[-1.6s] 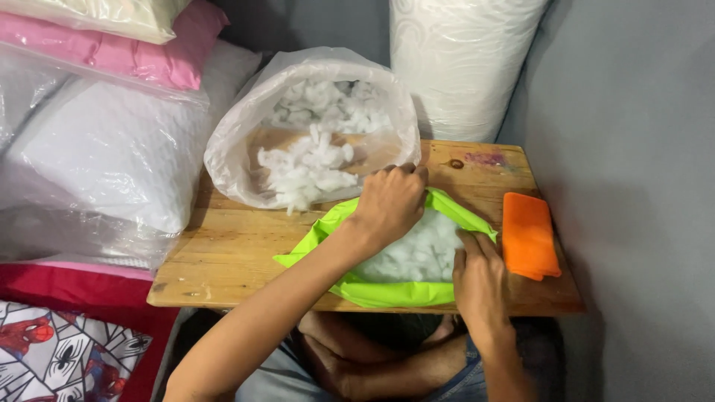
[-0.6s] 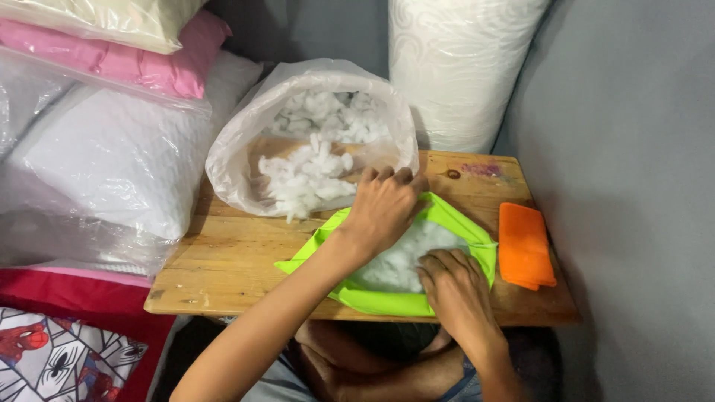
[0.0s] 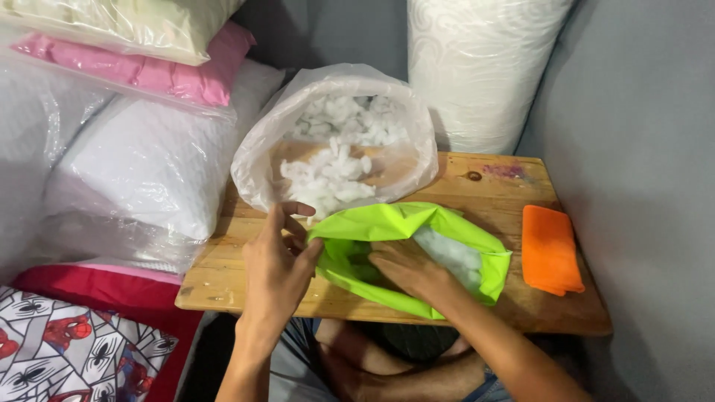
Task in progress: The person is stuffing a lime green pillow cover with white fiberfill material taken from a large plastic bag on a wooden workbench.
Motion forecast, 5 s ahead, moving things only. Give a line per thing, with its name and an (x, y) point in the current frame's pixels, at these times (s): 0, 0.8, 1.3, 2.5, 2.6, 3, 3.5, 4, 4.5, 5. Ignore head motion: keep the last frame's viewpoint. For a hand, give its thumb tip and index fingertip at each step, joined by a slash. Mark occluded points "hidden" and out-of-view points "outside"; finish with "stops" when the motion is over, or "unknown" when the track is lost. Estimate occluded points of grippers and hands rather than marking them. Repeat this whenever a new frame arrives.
lime green pillow cover: (408, 255) (415, 267) (405, 266) (409, 270) (411, 271) (409, 265) (418, 260) stops
left hand: (312, 243)/(308, 213) (335, 282)/(328, 234) (286, 288)/(309, 213) (309, 291)/(324, 225) (302, 296)/(323, 227) (312, 312)/(337, 238) (326, 316)/(346, 253) (310, 256)/(308, 239) (303, 177)/(304, 176) (304, 177)/(305, 176)
right hand: (379, 262)/(365, 266) (376, 296)/(386, 289) (394, 291)/(382, 279) (373, 308)/(361, 271) (403, 315)/(375, 263) (417, 298)/(383, 256) (442, 257)/(458, 259) (424, 324)/(415, 307) (401, 267)/(391, 252) (353, 180)/(346, 171)

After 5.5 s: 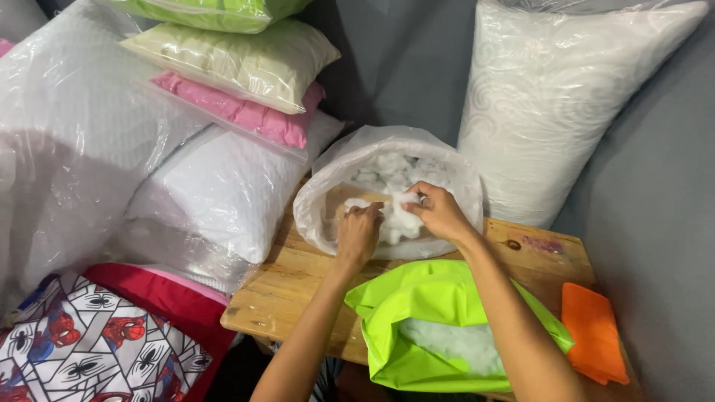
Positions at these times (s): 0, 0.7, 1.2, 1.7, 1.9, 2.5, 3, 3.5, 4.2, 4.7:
lime green pillow cover: (452, 322) (452, 322) (452, 322) (452, 322) (452, 322) (452, 322) (452, 322) (452, 322) (471, 325) (468, 320)
small white fiberfill clump: (398, 214) (416, 215) (450, 298) (458, 337) (581, 347) (489, 346) (453, 349) (518, 368) (417, 334) (416, 334)
left hand: (378, 220)/(382, 207) (405, 219)/(403, 214) (437, 298)/(436, 284) (425, 314)/(429, 309) (372, 288)/(373, 283) (442, 368)/(443, 331) (461, 344)/(453, 344) (442, 359)/(447, 333) (394, 320)/(392, 313) (392, 309)/(389, 304)
right hand: (406, 209)/(403, 198) (420, 214)/(427, 206) (451, 316)/(465, 271) (504, 351)/(509, 337) (587, 362)/(585, 349) (481, 357)/(509, 340) (465, 363)/(470, 357) (517, 377)/(523, 356) (407, 340)/(406, 328) (407, 329)/(410, 328)

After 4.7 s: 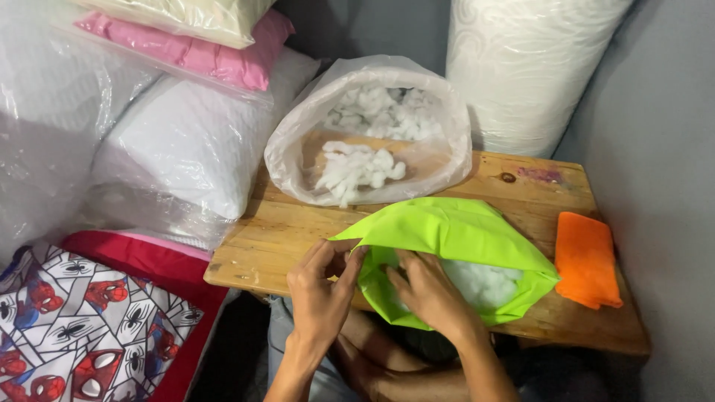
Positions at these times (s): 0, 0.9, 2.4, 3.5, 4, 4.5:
lime green pillow cover: (452, 257) (443, 259) (461, 236) (466, 243) (459, 239) (460, 243)
left hand: (361, 250)/(359, 246) (365, 258)/(360, 254) (377, 248)/(372, 255) (388, 258)/(376, 270) (365, 257)/(357, 265) (354, 178)/(339, 154)
right hand: (386, 270)/(390, 269) (390, 277)/(381, 268) (430, 251)/(426, 246) (425, 264)/(409, 248) (399, 275)/(393, 255) (418, 274)/(411, 262)

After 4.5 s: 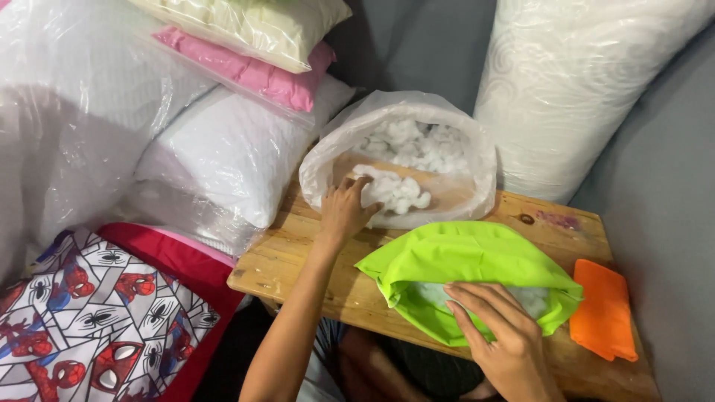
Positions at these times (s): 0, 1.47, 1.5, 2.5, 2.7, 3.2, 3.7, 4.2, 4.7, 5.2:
large white fiberfill clump: (378, 186) (332, 174) (331, 175) (430, 270) (460, 287) (470, 290) (465, 293) (431, 269) (394, 268) (415, 269)
left hand: (381, 203)/(370, 179) (323, 171)/(336, 168) (322, 171)/(336, 169) (440, 276)/(433, 275) (461, 291)/(461, 281) (467, 295)/(468, 287) (455, 289)/(460, 280) (447, 263)/(451, 257) (395, 250)/(398, 247) (420, 255)/(426, 245)
right hand: (452, 304)/(445, 291) (402, 195)/(398, 171) (400, 197)/(397, 169) (458, 297)/(467, 279) (480, 311)/(493, 286) (477, 307)/(488, 278) (490, 303)/(496, 302) (519, 291)/(526, 292) (544, 306)/(566, 310) (448, 307)/(432, 286)

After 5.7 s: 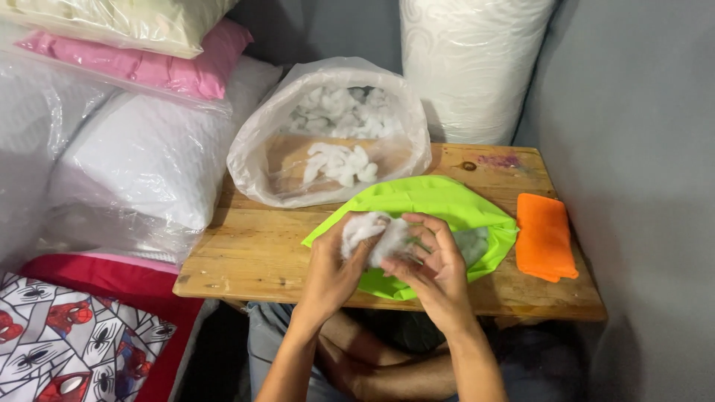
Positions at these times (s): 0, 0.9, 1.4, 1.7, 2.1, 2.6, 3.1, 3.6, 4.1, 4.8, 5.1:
large white fiberfill clump: (374, 236) (397, 239) (392, 237) (366, 230) (362, 233) (380, 233) (321, 234) (338, 232) (365, 237) (383, 241) (381, 241)
left hand: (377, 233)/(383, 221) (391, 231)/(386, 228) (397, 238)/(377, 235) (383, 229)/(366, 223) (371, 228)/(349, 232) (386, 238)/(368, 236) (341, 212)/(319, 240) (358, 223)/(336, 237) (379, 232)/(357, 233) (416, 266)/(384, 238) (390, 241)/(366, 234)
right hand: (385, 265)/(404, 220) (429, 244)/(439, 226) (425, 243)/(422, 216) (441, 234)/(451, 222) (408, 254)/(402, 250) (405, 248)/(408, 230) (422, 261)/(423, 252) (402, 272)/(391, 252) (396, 252)/(399, 244) (417, 243)/(424, 242) (420, 243)/(430, 243)

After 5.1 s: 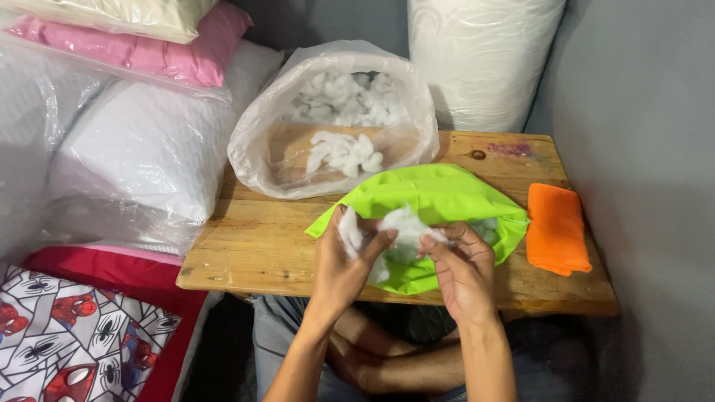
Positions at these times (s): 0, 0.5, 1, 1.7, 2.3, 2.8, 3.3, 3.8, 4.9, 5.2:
large white fiberfill clump: (385, 234) (311, 214) (398, 246) (389, 248) (385, 235) (402, 238) (476, 240) (432, 251) (420, 253) (440, 240)
left hand: (395, 235)/(370, 228) (331, 205)/(309, 204) (380, 269)/(387, 242) (382, 259)/(372, 251) (374, 214)/(387, 233) (401, 251)/(389, 256) (404, 268)/(399, 255) (420, 257)/(425, 224) (418, 255)/(415, 247) (387, 236)/(389, 228)
right hand: (427, 237)/(437, 236) (537, 253)/(538, 230) (462, 236)/(469, 230) (442, 270)/(427, 262) (378, 274)/(398, 231) (417, 255)/(419, 246) (484, 239)/(485, 228) (428, 255)/(425, 241) (431, 255)/(428, 247) (482, 241)/(488, 223)

